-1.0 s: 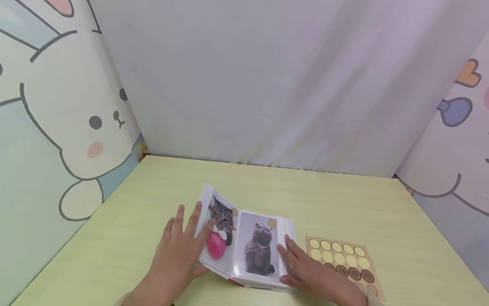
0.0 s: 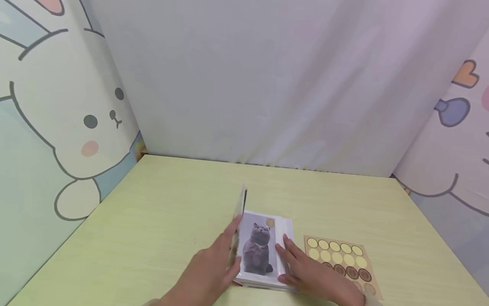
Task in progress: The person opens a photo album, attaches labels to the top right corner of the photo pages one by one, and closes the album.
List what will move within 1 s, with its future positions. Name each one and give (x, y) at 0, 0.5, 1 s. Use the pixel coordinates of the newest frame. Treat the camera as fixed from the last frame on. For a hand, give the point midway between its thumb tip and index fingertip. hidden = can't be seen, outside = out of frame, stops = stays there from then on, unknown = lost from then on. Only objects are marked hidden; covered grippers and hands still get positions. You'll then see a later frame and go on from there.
left hand: (240, 241) (256, 266) (258, 271)

